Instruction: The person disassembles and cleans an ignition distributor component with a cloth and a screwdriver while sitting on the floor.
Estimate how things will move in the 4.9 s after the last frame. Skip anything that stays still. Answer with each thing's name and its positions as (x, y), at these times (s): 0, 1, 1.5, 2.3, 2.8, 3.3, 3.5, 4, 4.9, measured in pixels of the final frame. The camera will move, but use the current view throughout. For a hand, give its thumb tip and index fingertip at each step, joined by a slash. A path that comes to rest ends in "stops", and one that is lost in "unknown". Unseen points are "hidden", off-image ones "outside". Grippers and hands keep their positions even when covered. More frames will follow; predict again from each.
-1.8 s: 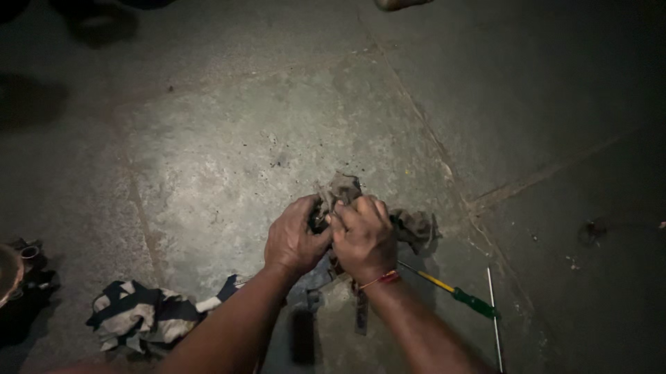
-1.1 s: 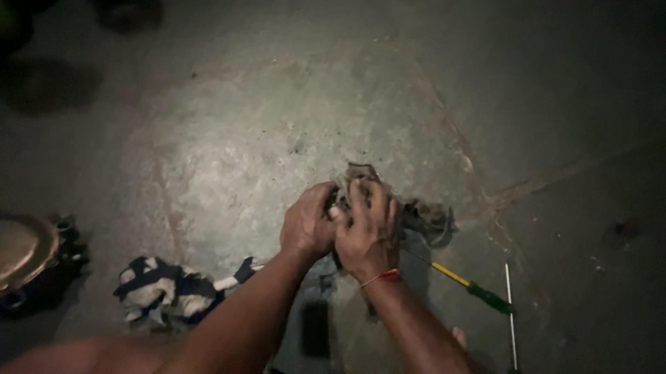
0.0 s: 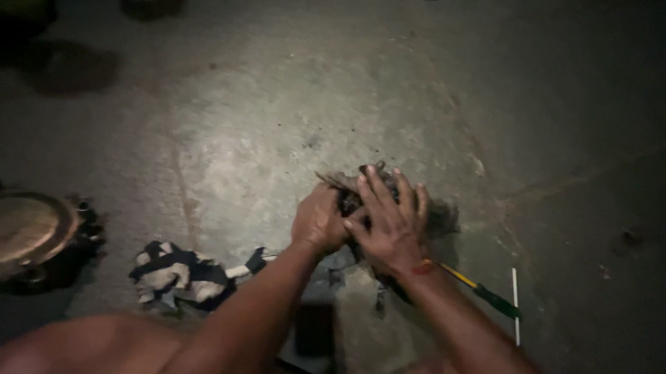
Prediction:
metal ignition distributor: (349, 199) (355, 199) (349, 201) (364, 205) (365, 194) (365, 197) (364, 197) (374, 199) (368, 198)
dirty grey-brown rag: (390, 187) (370, 171) (347, 174) (379, 179) (417, 184) (401, 193) (395, 189) (420, 184) (407, 200)
right hand: (348, 222)/(361, 178) (376, 175)/(375, 154) (363, 172)/(366, 165) (381, 183)/(390, 170) (426, 162)/(429, 154) (365, 165)/(363, 174) (365, 168)/(370, 171) (435, 162)/(435, 161) (384, 230)/(389, 220)

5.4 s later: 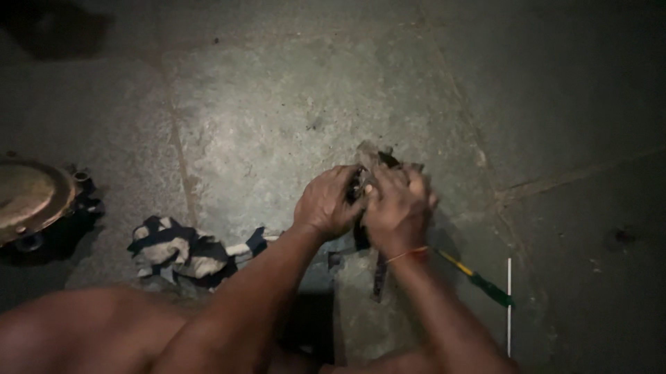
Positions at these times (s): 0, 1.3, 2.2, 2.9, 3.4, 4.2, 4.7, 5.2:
metal ignition distributor: (359, 187) (377, 178) (384, 160) (362, 161) (357, 155) (350, 162) (331, 181) (347, 166)
dirty grey-brown rag: (383, 164) (406, 194) (416, 175) (387, 170) (368, 178) (414, 193) (362, 140) (383, 160)
left hand: (371, 192)/(358, 165) (372, 194)/(358, 166) (357, 177)/(343, 148) (370, 187)/(347, 173) (351, 173)/(341, 155) (346, 187)/(329, 162) (334, 188)/(328, 159) (343, 190)/(328, 156)
right hand: (377, 185)/(385, 165) (396, 216)/(404, 212) (398, 192)/(408, 178) (369, 203)/(383, 183) (360, 206)/(359, 190) (434, 169)/(426, 166) (329, 195)/(343, 165) (381, 204)/(385, 187)

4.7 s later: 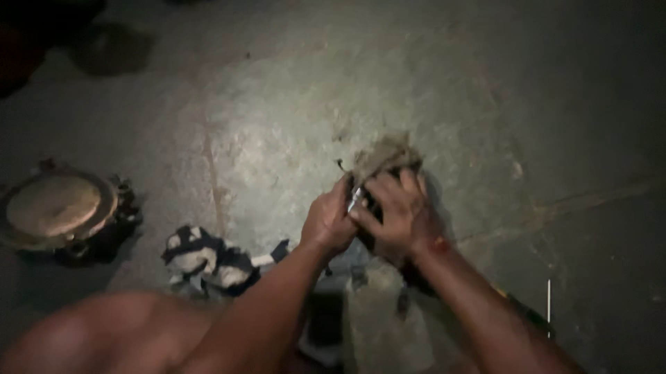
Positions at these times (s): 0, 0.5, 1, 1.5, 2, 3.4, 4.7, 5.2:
metal ignition distributor: (356, 197) (372, 183) (378, 181) (422, 189) (418, 177) (443, 178) (447, 174) (448, 172)
dirty grey-brown rag: (387, 158) (411, 178) (438, 203) (482, 200) (487, 193) stops
left hand: (359, 205)/(353, 175) (368, 207)/(352, 172) (366, 207)/(353, 170) (398, 214)/(394, 167) (420, 226)/(412, 158) (431, 214)/(443, 155) (438, 211)/(450, 154) (438, 211)/(450, 153)
right hand: (354, 213)/(368, 182) (407, 222)/(411, 205) (494, 200)/(491, 192) (465, 180)/(430, 174) (448, 179)/(448, 160) (444, 197)/(447, 170) (445, 194)/(447, 171) (426, 203)/(462, 174)

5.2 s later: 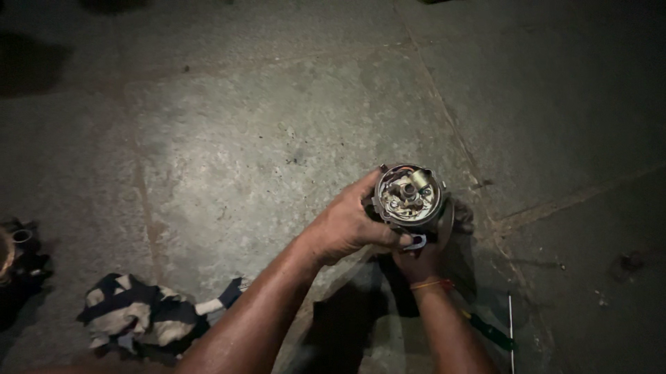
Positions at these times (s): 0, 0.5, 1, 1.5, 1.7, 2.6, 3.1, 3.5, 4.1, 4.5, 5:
metal ignition distributor: (409, 196) (411, 203) (413, 202) (350, 133) (349, 135) (360, 156) (417, 185) (396, 186) (403, 204) (410, 211) (415, 219)
small dark distributor rotor: hidden hidden hidden hidden hidden hidden hidden (388, 270) (499, 233) (489, 230) (456, 219)
left hand: (404, 245)/(411, 179) (402, 248)/(412, 180) (400, 249)/(412, 179) (366, 174)/(349, 127) (369, 173)/(348, 125) (370, 195)/(355, 140) (418, 231)/(397, 155) (397, 230)/(391, 167) (404, 246)/(409, 183) (405, 248)/(409, 189) (409, 254)/(412, 201)
right hand: (387, 226)/(421, 195) (393, 223)/(404, 196) (388, 216)/(406, 192) (463, 246)/(469, 244) (448, 281)/(464, 259) (473, 340)/(481, 314) (331, 315)/(341, 307) (390, 279)/(395, 262) (488, 235)/(485, 200) (486, 228)/(493, 193) (446, 218)/(458, 190)

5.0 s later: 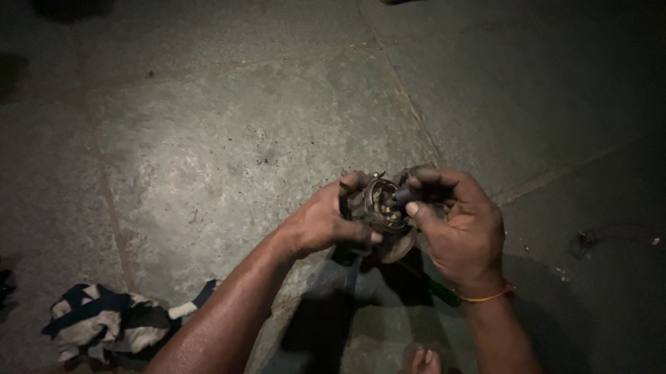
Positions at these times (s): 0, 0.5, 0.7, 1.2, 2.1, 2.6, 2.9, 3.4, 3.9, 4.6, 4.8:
metal ignition distributor: (381, 208) (377, 204) (372, 202) (370, 198) (377, 206) (376, 193) (374, 197) (369, 200) (364, 198) (345, 187) (352, 187)
small dark distributor rotor: (405, 196) (396, 195) (390, 193) (387, 189) (394, 202) (386, 193) (384, 197) (385, 203) (373, 200) (355, 187) (359, 188)
left hand: (376, 241)/(379, 191) (371, 235)/(370, 183) (368, 233)/(367, 180) (369, 228)/(371, 179) (366, 242)/(374, 167) (366, 221)/(362, 170) (375, 222)/(359, 173) (380, 227)/(359, 176) (380, 215)/(363, 177) (360, 200)/(329, 153) (364, 205)/(334, 163)
right hand: (409, 204)/(418, 176) (412, 205)/(408, 184) (415, 206)/(401, 182) (412, 213)/(397, 180) (404, 209)/(389, 184) (392, 207)/(405, 182) (389, 209)/(396, 177) (395, 205)/(396, 184) (395, 210)/(393, 185) (445, 228)/(455, 215) (452, 312)/(473, 315)

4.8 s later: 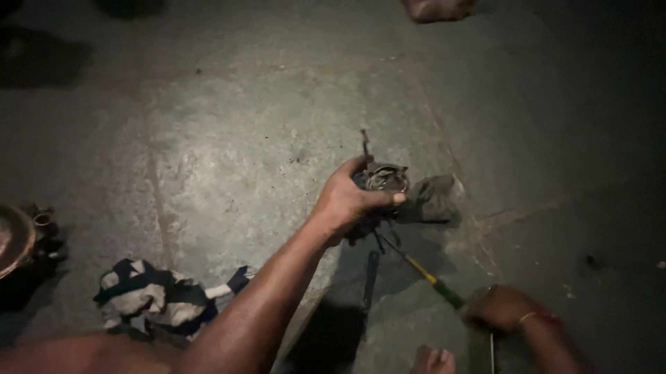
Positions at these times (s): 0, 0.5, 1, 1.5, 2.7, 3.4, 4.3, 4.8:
metal ignition distributor: (384, 184) (383, 189) (388, 185) (390, 191) (394, 187) (396, 184) (400, 185) (400, 188)
green and yellow screwdriver: (431, 278) (426, 285) (505, 251) (459, 239) (471, 216) (472, 211) (472, 206) (469, 207)
left hand: (396, 200)/(368, 161) (400, 202)/(375, 174) (403, 204)/(373, 168) (410, 214)/(378, 169) (413, 206)/(380, 167) stops
right hand: (460, 312)/(479, 318) (438, 311)/(448, 285) (522, 287)/(536, 267) (490, 274)/(497, 257) (486, 241)/(491, 221) (486, 243)/(491, 218) (484, 224)/(483, 199) (499, 238)/(507, 232)

